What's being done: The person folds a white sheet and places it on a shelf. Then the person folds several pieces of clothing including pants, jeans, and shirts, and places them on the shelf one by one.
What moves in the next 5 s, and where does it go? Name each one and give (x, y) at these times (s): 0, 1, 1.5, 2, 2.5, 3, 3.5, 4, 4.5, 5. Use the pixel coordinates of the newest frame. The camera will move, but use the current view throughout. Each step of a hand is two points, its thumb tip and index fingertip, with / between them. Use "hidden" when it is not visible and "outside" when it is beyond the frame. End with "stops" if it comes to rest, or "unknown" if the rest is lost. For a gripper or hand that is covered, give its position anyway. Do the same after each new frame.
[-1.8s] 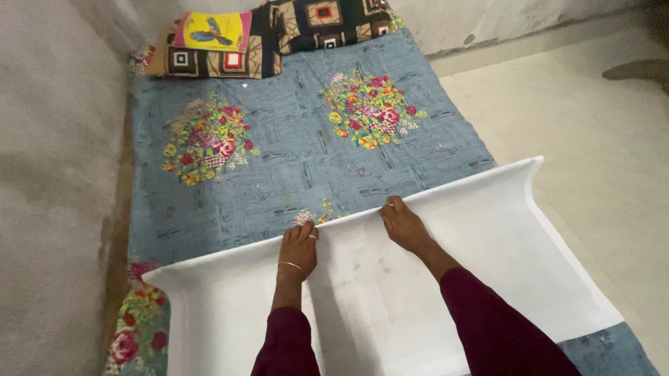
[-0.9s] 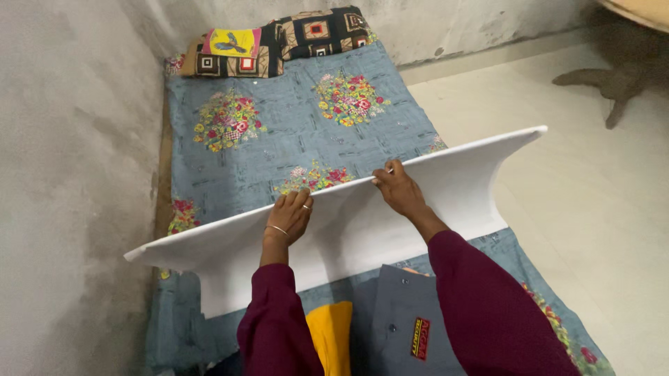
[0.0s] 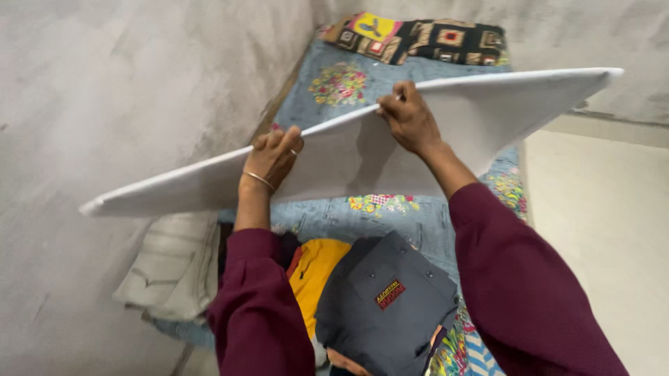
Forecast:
white sheet: (345, 159) (223, 227) (97, 371) outside outside hidden outside outside outside outside
left hand: (288, 150)/(296, 144) (142, 264)/(149, 228) outside outside unknown
right hand: (379, 112)/(380, 104) (232, 144)/(233, 137) (34, 281)/(22, 272) outside unknown

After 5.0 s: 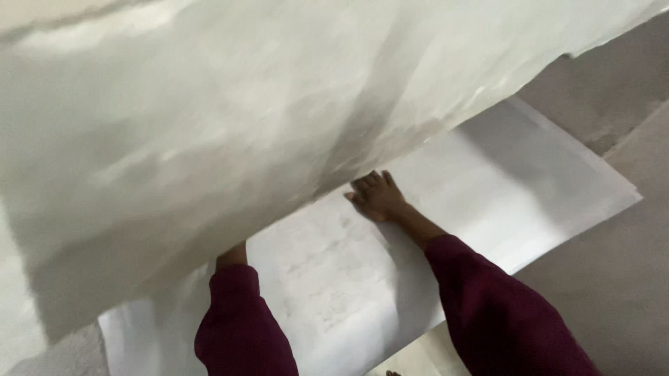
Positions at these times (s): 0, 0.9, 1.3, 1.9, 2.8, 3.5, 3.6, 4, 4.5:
white sheet: (355, 256) (360, 278) (348, 266) (313, 257) (330, 228) (344, 219) (339, 219) (343, 226) (337, 243)
left hand: (250, 195)/(242, 199) (224, 227)/(215, 229) (220, 227)/(210, 228) (202, 201)/(192, 200) (225, 208)/(212, 206) (293, 180)/(277, 177) (323, 173)/(308, 169) (306, 166)/(289, 165) (268, 188)/(250, 191)
right hand: (348, 196)/(354, 178) (349, 178)/(356, 166) (347, 177)/(355, 165) (347, 165)/(356, 156) (347, 138)/(356, 127) (404, 111)/(414, 103) (406, 110)/(416, 102) (407, 107)/(418, 99) (408, 103)/(420, 94)

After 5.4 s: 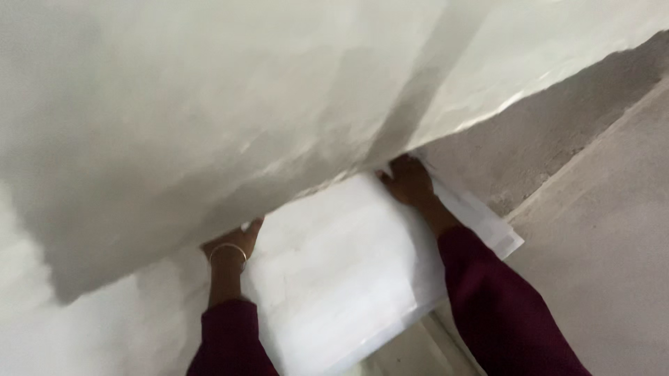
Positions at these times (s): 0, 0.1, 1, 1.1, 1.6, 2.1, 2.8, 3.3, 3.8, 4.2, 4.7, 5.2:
white sheet: (287, 256) (286, 256) (268, 269) (268, 269) (268, 269) (268, 269) (268, 269) (268, 269) (268, 269) (268, 269) hidden hidden
left hand: (264, 217)/(231, 211) (264, 221)/(228, 211) (282, 243)/(241, 216) (285, 240)/(244, 212) (304, 251)/(273, 220) (308, 253)/(277, 223) (416, 277)/(397, 232) outside/(517, 316) outside outside outside outside
right hand: (379, 173)/(392, 158) (383, 170)/(396, 151) (414, 177)/(429, 158) (412, 191)/(431, 166) (424, 203)/(452, 184) (408, 226)/(439, 206) (454, 289)/(486, 258) outside outside outside outside outside

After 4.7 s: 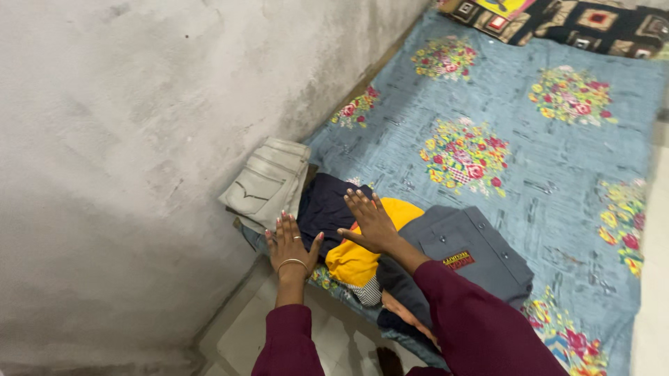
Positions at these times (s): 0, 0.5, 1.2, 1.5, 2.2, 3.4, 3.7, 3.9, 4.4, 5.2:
folded light grey jeans: (268, 183) (268, 183) (268, 183) (268, 183) (266, 177) (260, 169) (260, 171) (260, 175) (243, 204) outside
left hand: (321, 235)/(288, 216) (330, 231)/(301, 211) (281, 260)/(257, 242) (282, 239)/(253, 236) (263, 214)/(246, 229) (252, 211)/(252, 216) (252, 212)/(250, 215) (249, 213)/(246, 215) (234, 241)/(227, 238) outside
right hand: (341, 233)/(349, 197) (358, 226)/(369, 192) (309, 228)/(317, 203) (302, 214)/(313, 192) (302, 182)/(316, 179) (291, 178)/(299, 177) (295, 170)/(294, 177) (298, 175)/(296, 179) (299, 178)/(284, 190) (241, 283)/(225, 290)

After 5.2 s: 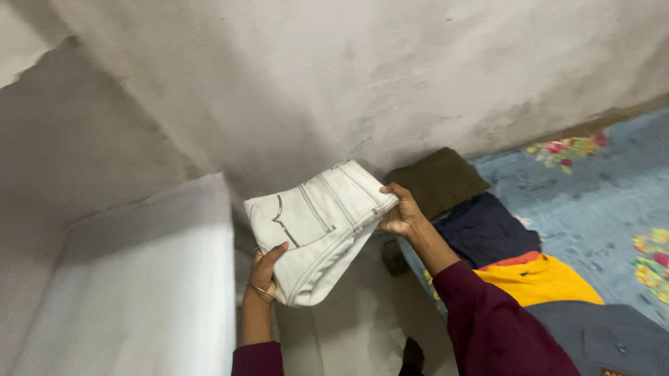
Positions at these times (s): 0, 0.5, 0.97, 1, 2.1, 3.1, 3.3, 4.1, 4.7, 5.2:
folded light grey jeans: (317, 225) (183, 363) outside outside outside outside outside outside stops
left hand: (287, 245)/(283, 232) outside/(148, 361) outside outside outside outside outside outside outside outside
right hand: (384, 189)/(364, 194) (267, 261)/(248, 262) outside outside outside outside outside outside outside outside

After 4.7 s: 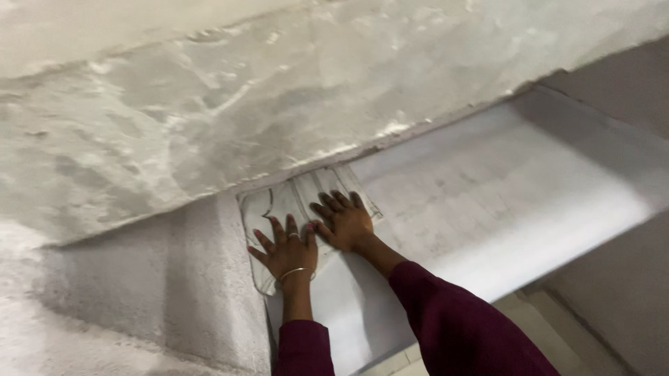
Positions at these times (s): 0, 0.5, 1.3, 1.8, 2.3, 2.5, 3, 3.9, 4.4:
left hand: (312, 228)/(288, 217) (373, 222)/(351, 200) outside outside outside outside outside outside outside
right hand: (315, 226)/(315, 203) (405, 223)/(405, 195) outside outside outside outside outside outside outside

